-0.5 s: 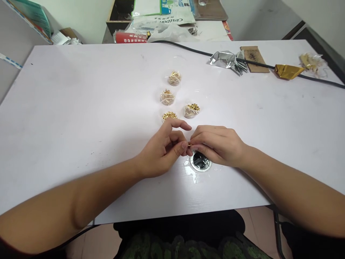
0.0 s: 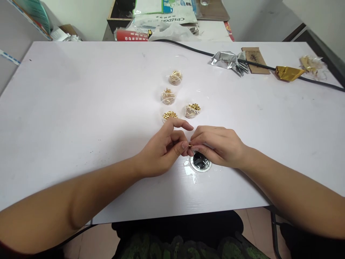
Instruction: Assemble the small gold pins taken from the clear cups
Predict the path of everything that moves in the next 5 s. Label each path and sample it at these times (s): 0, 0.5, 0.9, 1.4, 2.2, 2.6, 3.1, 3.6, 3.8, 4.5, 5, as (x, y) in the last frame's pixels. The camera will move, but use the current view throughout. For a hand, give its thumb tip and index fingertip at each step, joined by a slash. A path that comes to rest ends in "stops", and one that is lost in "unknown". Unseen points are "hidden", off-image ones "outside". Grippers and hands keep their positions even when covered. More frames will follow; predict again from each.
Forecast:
left hand: (188, 144)/(190, 131) (187, 144)/(189, 130) (187, 146)/(190, 131) (186, 149)/(192, 134) (185, 149)/(193, 136) (185, 152)/(195, 138) (185, 150)/(193, 137) (186, 146)/(190, 131) (186, 147)/(189, 131) (186, 143)/(188, 130) (186, 141)/(191, 136)
right hand: (195, 146)/(194, 154) (193, 147)/(193, 152) (193, 148)/(194, 154) (191, 149)/(194, 155) (189, 151)/(193, 157) (190, 151)/(194, 159) (190, 151)/(196, 158) (190, 148)/(192, 156) (190, 149)/(192, 156) (192, 147)/(193, 154) (194, 147)/(199, 149)

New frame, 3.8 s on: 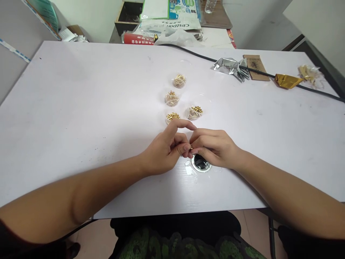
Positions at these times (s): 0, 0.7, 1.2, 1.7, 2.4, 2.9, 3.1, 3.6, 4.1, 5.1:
small gold pin: (191, 149) (190, 147) (196, 140) (197, 142) (196, 143) (198, 141) (198, 140) (198, 138) (193, 140) (192, 140)
left hand: (188, 147)/(193, 131) (189, 143)/(191, 131) (189, 141)/(193, 136) (191, 144)/(196, 144) (191, 147)/(194, 145) (192, 148)/(196, 142) (191, 147)/(196, 141) (190, 145)/(196, 139) (188, 141)/(192, 134) (189, 140)/(192, 134)
right hand: (192, 149)/(194, 156) (194, 147)/(195, 153) (196, 147)/(201, 149) (195, 146)/(202, 149) (195, 147)/(199, 147) (196, 144)/(199, 143) (197, 143)/(199, 142) (197, 141)/(200, 139) (199, 141)/(198, 142) (198, 142)/(189, 142)

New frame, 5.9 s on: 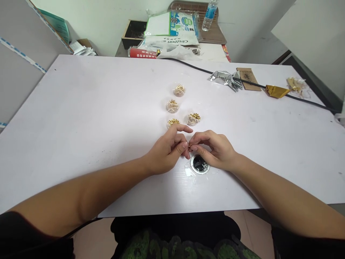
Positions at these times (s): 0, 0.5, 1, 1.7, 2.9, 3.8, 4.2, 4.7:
left hand: (187, 144)/(190, 133) (186, 144)/(188, 128) (187, 144)/(188, 127) (188, 148)/(193, 132) (191, 150)/(194, 134) (192, 149)/(195, 135) stops
right hand: (193, 147)/(192, 146) (193, 147)/(188, 148) (193, 148)/(185, 146) (191, 151)/(184, 148) (190, 155)/(183, 155) (190, 155)/(182, 154) (190, 154)/(183, 155) (190, 152)/(184, 156)

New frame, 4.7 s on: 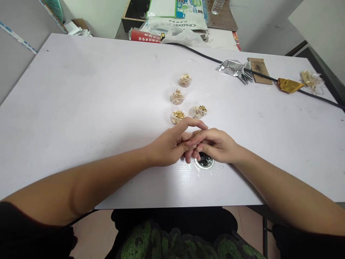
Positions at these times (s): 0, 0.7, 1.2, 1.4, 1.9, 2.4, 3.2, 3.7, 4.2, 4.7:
small gold pin: (195, 146) hidden hidden hidden (181, 129) (186, 130) (199, 132) (197, 133) stops
left hand: (196, 142)/(204, 130) (196, 139)/(201, 123) (195, 133)/(196, 123) (193, 132)/(196, 124) (192, 181)/(203, 190) (193, 179)/(205, 185) (189, 131)/(196, 127) (195, 132)/(194, 134) (192, 133)/(193, 130) (191, 133)/(192, 132)
right hand: (196, 146)/(190, 149) (194, 141)/(187, 138) (191, 137)/(192, 137) (194, 134)/(194, 135) (190, 133)/(184, 131) (184, 132)/(182, 133) (201, 133)/(205, 132) (199, 136)/(198, 134) (196, 139)/(202, 135) (198, 139)/(204, 132)

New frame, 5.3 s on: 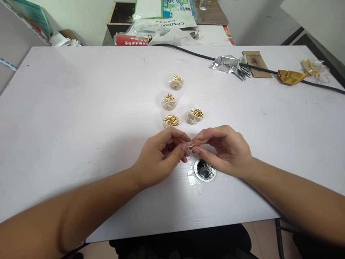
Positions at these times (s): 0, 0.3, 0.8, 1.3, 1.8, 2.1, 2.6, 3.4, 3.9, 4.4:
left hand: (188, 146)/(188, 144) (188, 148)/(189, 144) (186, 150)/(190, 147) (188, 151)/(191, 143) (188, 150)/(191, 142) (188, 151)/(190, 141) stops
right hand: (195, 151)/(202, 142) (195, 151)/(197, 146) (195, 152)/(188, 151) (197, 153)/(194, 153) (195, 153)/(196, 151) (194, 154)/(195, 156) (194, 151)/(194, 153) (193, 154)/(196, 153) (193, 154)/(197, 155) (192, 156)/(197, 157)

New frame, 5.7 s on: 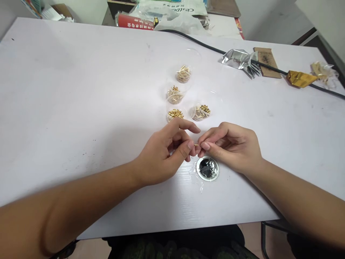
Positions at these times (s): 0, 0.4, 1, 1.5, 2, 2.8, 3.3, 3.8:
left hand: (194, 144)/(198, 134) (193, 147)/(198, 136) (193, 145)/(198, 135) (193, 145)/(198, 136) (193, 147)/(199, 137) (193, 151)/(200, 137) stops
right hand: (203, 147)/(212, 150) (199, 153)/(206, 151) (199, 149)/(203, 148) (198, 149)/(200, 151) (196, 151)/(201, 148) (196, 155)/(203, 155) (198, 153)/(203, 154) (198, 152)/(203, 153)

